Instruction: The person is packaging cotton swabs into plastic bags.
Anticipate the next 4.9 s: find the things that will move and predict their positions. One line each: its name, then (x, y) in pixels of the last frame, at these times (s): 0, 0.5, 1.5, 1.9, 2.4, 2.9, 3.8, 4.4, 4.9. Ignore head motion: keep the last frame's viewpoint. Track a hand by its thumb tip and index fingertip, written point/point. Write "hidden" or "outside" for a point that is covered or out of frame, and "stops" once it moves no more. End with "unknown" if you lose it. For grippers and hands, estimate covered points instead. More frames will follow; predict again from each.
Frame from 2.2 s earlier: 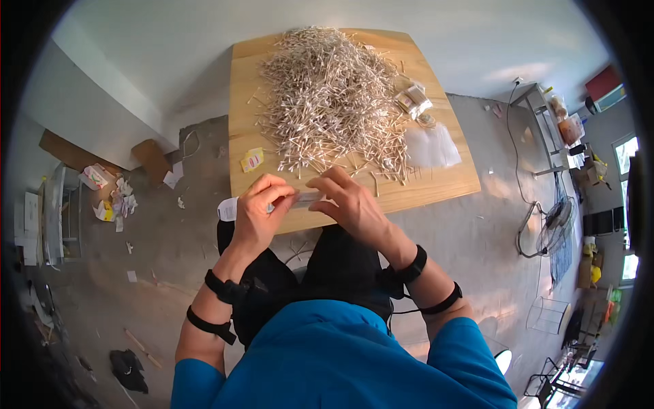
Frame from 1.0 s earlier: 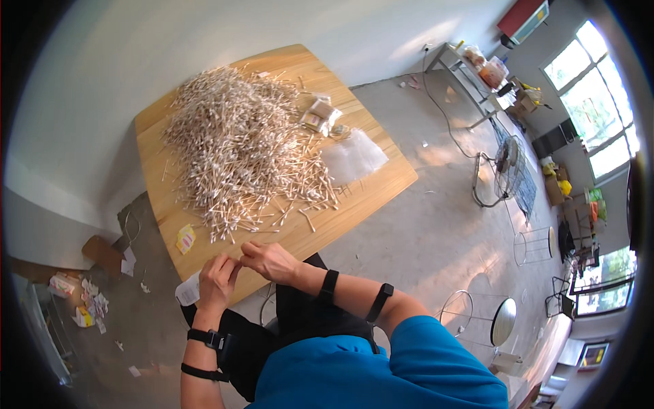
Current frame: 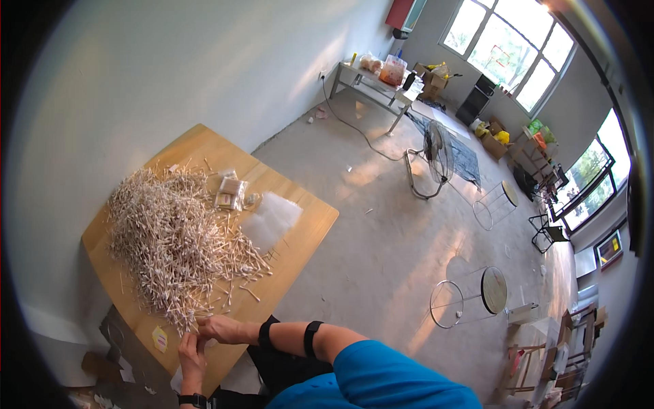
clear zip bag of cotton swabs with yellow label: hidden hidden hidden hidden hidden hidden (214, 341) (196, 358) (170, 381)
left hand: (202, 340)/(199, 341) (208, 345)/(204, 347) (202, 343)/(197, 344) (210, 346)/(207, 342) (208, 348)/(204, 348) (207, 348)/(204, 347) (211, 341)/(207, 341) (212, 346)/(208, 345) (153, 391)/(150, 387)
right hand: (207, 338)/(207, 336) (210, 346)/(213, 342) (208, 342)/(213, 338) (218, 341)/(213, 340) (210, 345)/(212, 343) (211, 342)/(212, 340) (217, 333)/(216, 331) (218, 339)/(215, 339) (189, 390)/(166, 368)

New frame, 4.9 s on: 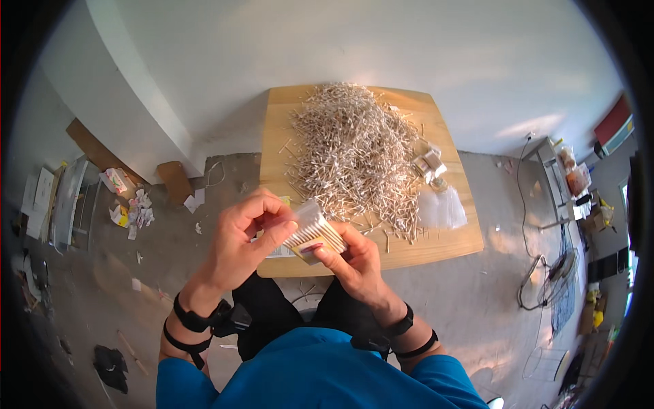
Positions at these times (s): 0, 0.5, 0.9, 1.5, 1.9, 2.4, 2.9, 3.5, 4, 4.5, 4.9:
clear zip bag of cotton swabs with yellow label: (313, 235) (304, 275) (291, 255) (262, 256) (287, 230) (311, 252) hidden hidden (317, 208) (327, 246) (307, 252)
left hand: (292, 227)/(290, 222) (282, 265)/(272, 260) (278, 301)/(274, 237) (263, 265)/(270, 247) (283, 232)/(282, 223) (306, 253)/(304, 249) (308, 253)/(308, 249) (304, 257)/(307, 248) (303, 238)/(285, 201) (324, 245)/(306, 204) (311, 247)/(292, 203)
right hand: (314, 255)/(312, 225) (302, 294)/(300, 262) (302, 274)/(291, 247) (264, 255)/(262, 239) (295, 229)/(299, 225) (314, 254)/(318, 250) (316, 250)/(319, 249) (317, 247)/(314, 244) (332, 205)/(324, 204) (306, 229)/(291, 214) (292, 234)/(273, 219)

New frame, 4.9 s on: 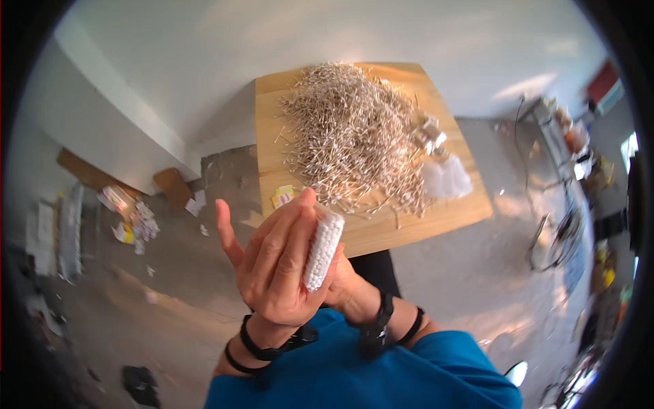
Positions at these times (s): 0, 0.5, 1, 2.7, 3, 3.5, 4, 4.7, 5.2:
clear zip bag of cotton swabs with yellow label: (324, 248) (315, 234) (327, 255) (319, 272) (319, 270) (330, 259) (339, 254) (341, 249) (344, 255)
left hand: (329, 245)/(303, 202) (349, 243)/(313, 192) (371, 280)/(329, 228) (352, 280)/(341, 254) (347, 278)/(337, 255) (335, 281)/(314, 248) (328, 256)/(317, 244) (324, 243)/(325, 226) (324, 245)/(329, 229)
right hand: (304, 231)/(282, 218) (319, 210)/(293, 207) (324, 222)/(318, 233) (313, 244)/(314, 248) (313, 246)/(309, 248) (317, 236)/(319, 246) (317, 231)/(314, 246) (324, 248)/(303, 254) (322, 245)/(313, 254)

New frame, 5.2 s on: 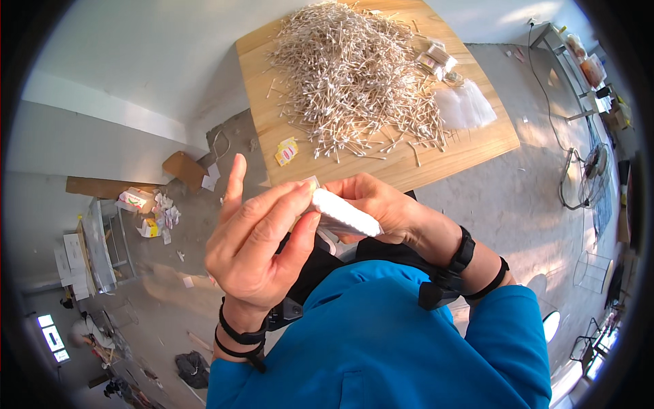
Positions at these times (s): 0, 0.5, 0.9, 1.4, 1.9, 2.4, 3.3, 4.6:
clear zip bag of cotton swabs with yellow label: (342, 214) (343, 218) (332, 224) (336, 233) (341, 241) (328, 237) (305, 218) (234, 224)
left hand: (311, 206)/(308, 186) (313, 203)/(309, 192) (302, 211)/(298, 191) (317, 228)/(305, 190) (329, 233)/(320, 205) (314, 243)/(313, 190) (333, 242)/(269, 171) (249, 209)/(231, 182)
right hand: (317, 203)/(310, 215) (320, 211)/(316, 224) (315, 209)/(313, 225) (320, 208)/(316, 221) (327, 215)/(325, 229) (329, 207)/(331, 223) (311, 190)/(306, 202) (283, 219)/(293, 127)

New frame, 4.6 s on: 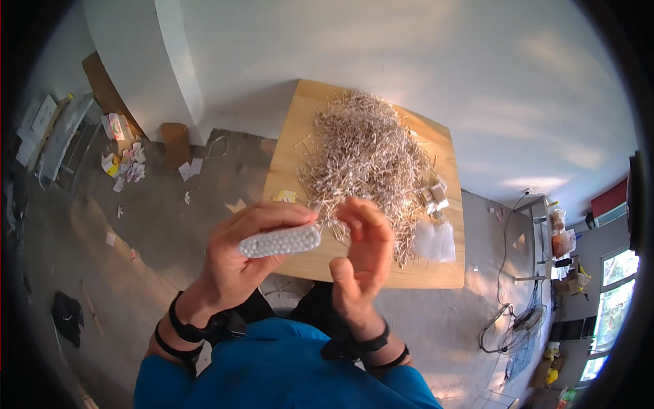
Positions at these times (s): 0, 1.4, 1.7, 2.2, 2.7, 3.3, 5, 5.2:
clear zip bag of cotton swabs with yellow label: (280, 242) (285, 291) (286, 288) (284, 287) (284, 293) (286, 299) (279, 255) (283, 251)
left hand: (296, 239)/(303, 213) (290, 278)/(292, 251) (289, 281)/(292, 255) (293, 283)/(294, 257) (300, 293)/(290, 264) (303, 296)/(297, 279) (286, 266)/(282, 233) (288, 259)/(285, 225)
right hand: (325, 261)/(364, 208) (292, 314)/(292, 276) (297, 299)/(297, 261) (297, 308)/(306, 275) (298, 302)/(303, 275) (300, 302)/(309, 277) (304, 282)/(301, 264) (307, 275)/(306, 270)

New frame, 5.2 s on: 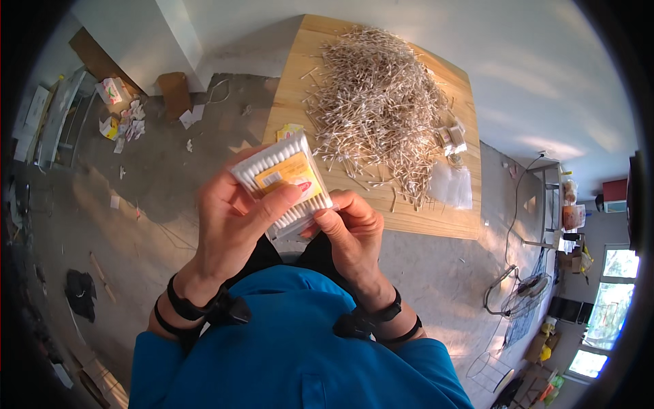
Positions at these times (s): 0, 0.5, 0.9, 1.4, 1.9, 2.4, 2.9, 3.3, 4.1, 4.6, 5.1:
clear zip bag of cotton swabs with yellow label: (284, 184) (291, 187) (314, 204) (306, 195) (311, 196) (313, 182) (305, 184) (309, 198) (324, 210) (322, 208) hidden
left hand: (289, 191)/(286, 150) (293, 187)/(296, 152) (307, 230)/(287, 140) (305, 221)/(291, 159) (299, 210)/(298, 170) (292, 187)/(301, 171) (299, 195)/(303, 174) (299, 206)/(306, 186) (313, 212)/(316, 194) (312, 204)/(318, 199) (308, 193)/(308, 188)
right hand: (314, 214)/(313, 207) (321, 212)/(319, 212) (347, 203)/(343, 216) (339, 199)/(340, 194) (341, 184)/(341, 178) (317, 196)/(327, 187) (319, 202)/(332, 180) (327, 202)/(328, 188) (341, 217)/(343, 208) (330, 212)/(330, 204) (315, 196)/(317, 191)

